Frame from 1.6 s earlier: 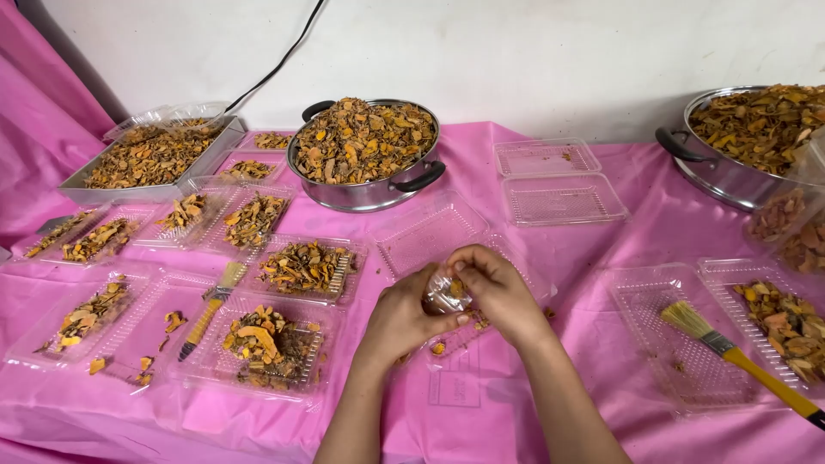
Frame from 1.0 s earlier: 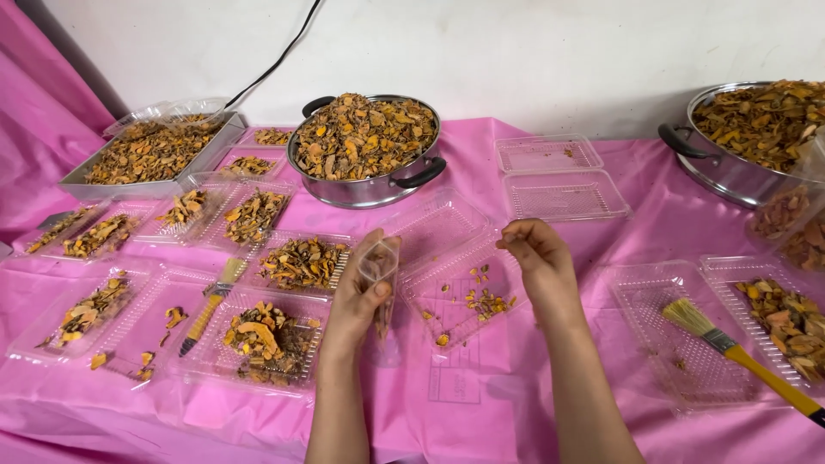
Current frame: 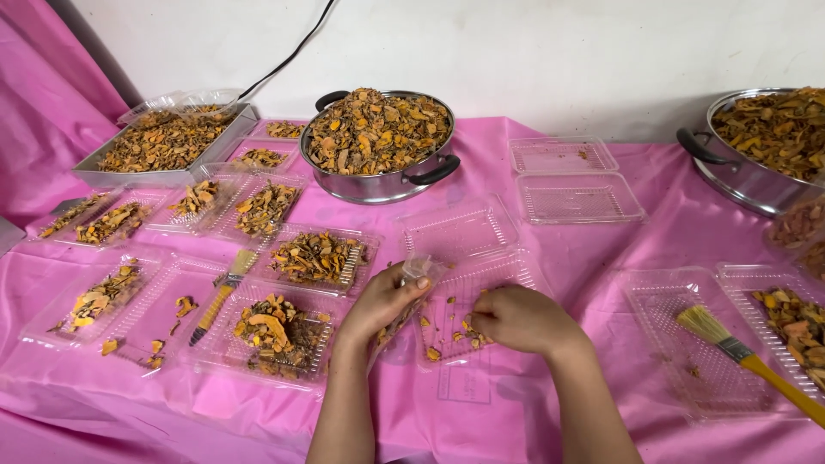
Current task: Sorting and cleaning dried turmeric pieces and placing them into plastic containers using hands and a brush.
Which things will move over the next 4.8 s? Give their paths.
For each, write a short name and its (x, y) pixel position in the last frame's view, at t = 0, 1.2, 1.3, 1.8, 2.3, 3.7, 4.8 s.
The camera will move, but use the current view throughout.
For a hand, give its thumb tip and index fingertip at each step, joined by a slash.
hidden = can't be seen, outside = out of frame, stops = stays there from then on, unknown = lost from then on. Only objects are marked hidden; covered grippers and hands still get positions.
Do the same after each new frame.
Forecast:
clear zip bag of turmeric: (404, 304) (405, 300) (405, 300) (408, 300) (408, 302) (408, 304) (435, 295)
handful of dried turmeric pieces: (469, 334) hidden hidden hidden (472, 309) (469, 306) (455, 283)
left hand: (432, 279)/(428, 282) (422, 275)/(425, 278) (422, 275)/(425, 279) (423, 276)/(426, 281) (426, 275)/(429, 278) (433, 273)/(429, 277) (473, 329)/(460, 253)
right hand: (471, 318)/(478, 327) (444, 350)/(435, 334) (443, 353)/(441, 339) (435, 324)/(442, 320) (486, 284)/(486, 269) (478, 325)/(477, 319) (476, 266)/(457, 248)

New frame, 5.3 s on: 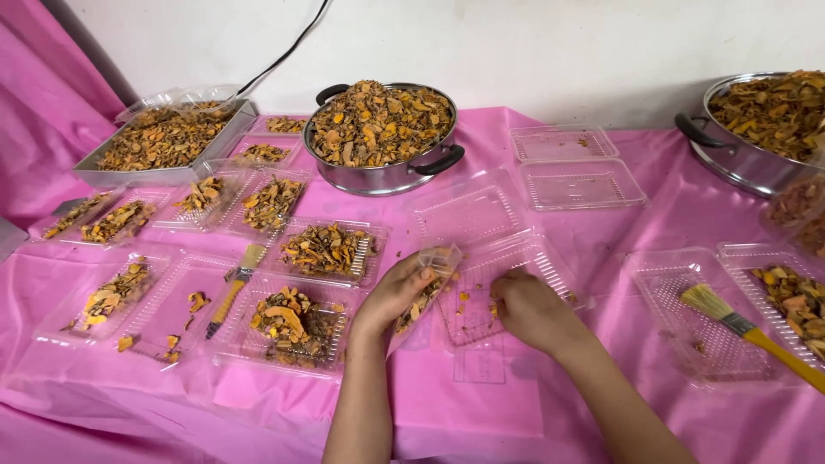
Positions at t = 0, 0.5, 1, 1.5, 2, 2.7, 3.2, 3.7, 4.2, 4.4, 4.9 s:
clear zip bag of turmeric: (424, 291) (423, 288) (420, 284) (418, 282) (419, 286) (421, 289) (422, 288) (422, 287) (422, 286) (421, 285) (440, 278)
pinch of dried turmeric bits: (490, 307) (490, 307) (490, 307) (490, 307) (490, 307) (490, 307) (464, 309) (467, 314) (469, 319) (470, 320) hidden
left hand: (431, 264)/(453, 248) (438, 261)/(450, 251) (423, 253)/(436, 251) (430, 252)/(439, 252) (436, 255)/(441, 256) (439, 260)/(441, 258) (441, 257)/(444, 255) (444, 258)/(446, 258) (439, 258)/(443, 261) (437, 259)/(441, 258) (465, 294)/(450, 249)
right hand: (500, 305)/(496, 305) (470, 295)/(459, 287) (502, 296)/(486, 298) (529, 308)/(525, 314) (543, 304)/(540, 303) (514, 293)/(515, 297) (474, 307)/(470, 307) (454, 323)/(452, 311) (463, 316)/(467, 318) (471, 319)/(471, 322) (476, 309)/(473, 312)

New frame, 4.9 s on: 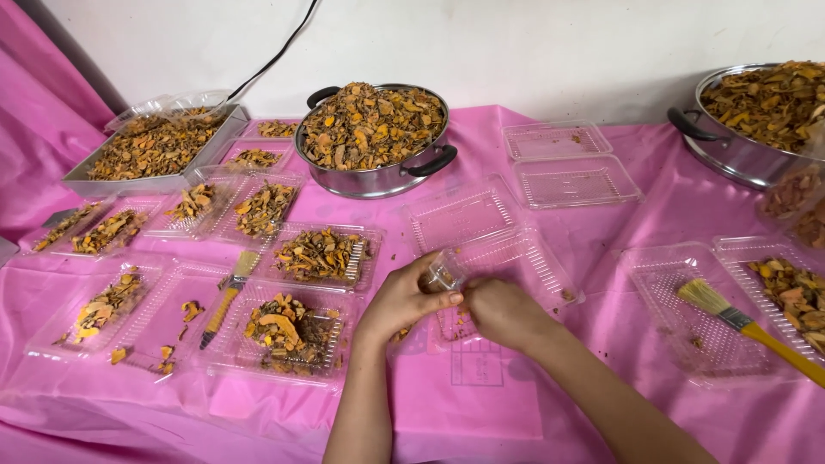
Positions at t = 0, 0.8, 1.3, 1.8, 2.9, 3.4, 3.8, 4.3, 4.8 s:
clear zip bag of turmeric: (434, 284) (409, 292) (413, 293) (414, 295) stops
left hand: (460, 299)/(444, 254) (413, 284)/(434, 248) (416, 270)/(439, 251) (420, 269)/(443, 252) (426, 271)/(445, 264) stops
right hand: (473, 313)/(469, 316) (478, 254)/(464, 247) (481, 307)/(478, 313) (477, 320)/(452, 319) (478, 321)/(456, 326) (477, 317)/(450, 317) (485, 310)/(452, 299) (467, 313)/(455, 313) (462, 323)/(467, 321)

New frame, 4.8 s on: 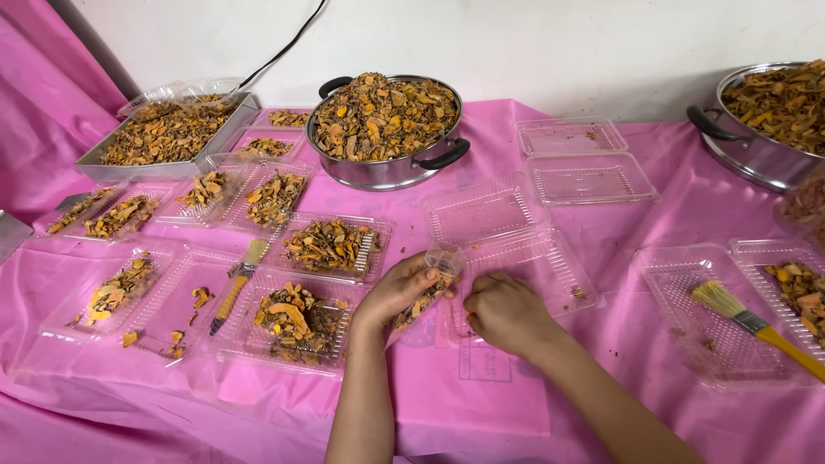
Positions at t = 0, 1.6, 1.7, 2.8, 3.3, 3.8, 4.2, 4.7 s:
clear zip bag of turmeric: (427, 291) (445, 356) (476, 379) hidden hidden outside outside outside
left hand: (437, 269)/(454, 262) (408, 370)/(483, 301) (441, 389)/(542, 331) unknown
right hand: (469, 320)/(474, 318) (486, 374)/(469, 327) (514, 440)/(503, 355) unknown

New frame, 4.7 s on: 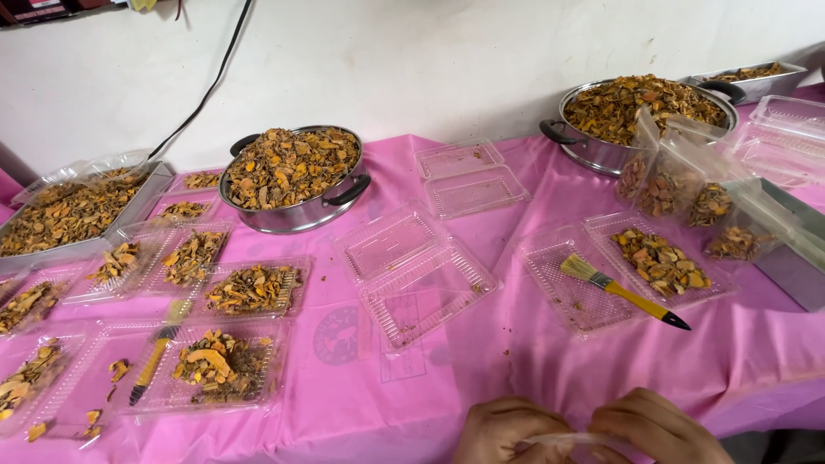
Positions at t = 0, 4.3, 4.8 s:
clear clamshell container with turmeric: (621, 272) (621, 272) (632, 290)
left hand: (571, 441)/(569, 429) (459, 228)/(462, 216) (552, 283)/(536, 266)

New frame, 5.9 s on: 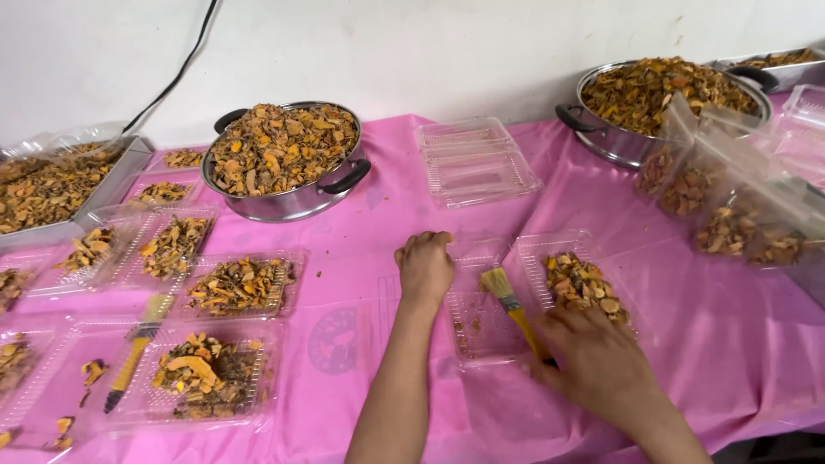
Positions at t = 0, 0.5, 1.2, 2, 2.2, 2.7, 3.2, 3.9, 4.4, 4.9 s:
yellow-handled brush: (518, 318) (561, 296) (569, 234) (505, 290) (504, 259) (500, 287) (489, 250) (526, 245) (521, 283) (525, 243)
left hand: (438, 261)/(449, 239) (447, 252)/(462, 237) (454, 255)/(467, 243) (450, 254)/(453, 244) (450, 255)/(453, 244) (449, 255)/(453, 245) (453, 251)/(454, 246) (451, 253)/(452, 248) (449, 254)/(451, 248) (444, 260)/(450, 248)
right hand: (527, 366)/(530, 321) (588, 322)/(592, 303) (619, 196)/(615, 197) (515, 239)/(512, 247) (538, 230)/(529, 235) (517, 244)/(514, 250) (522, 232)/(513, 233) (560, 219)/(548, 222) (510, 242)/(509, 249) (548, 233)/(536, 233)

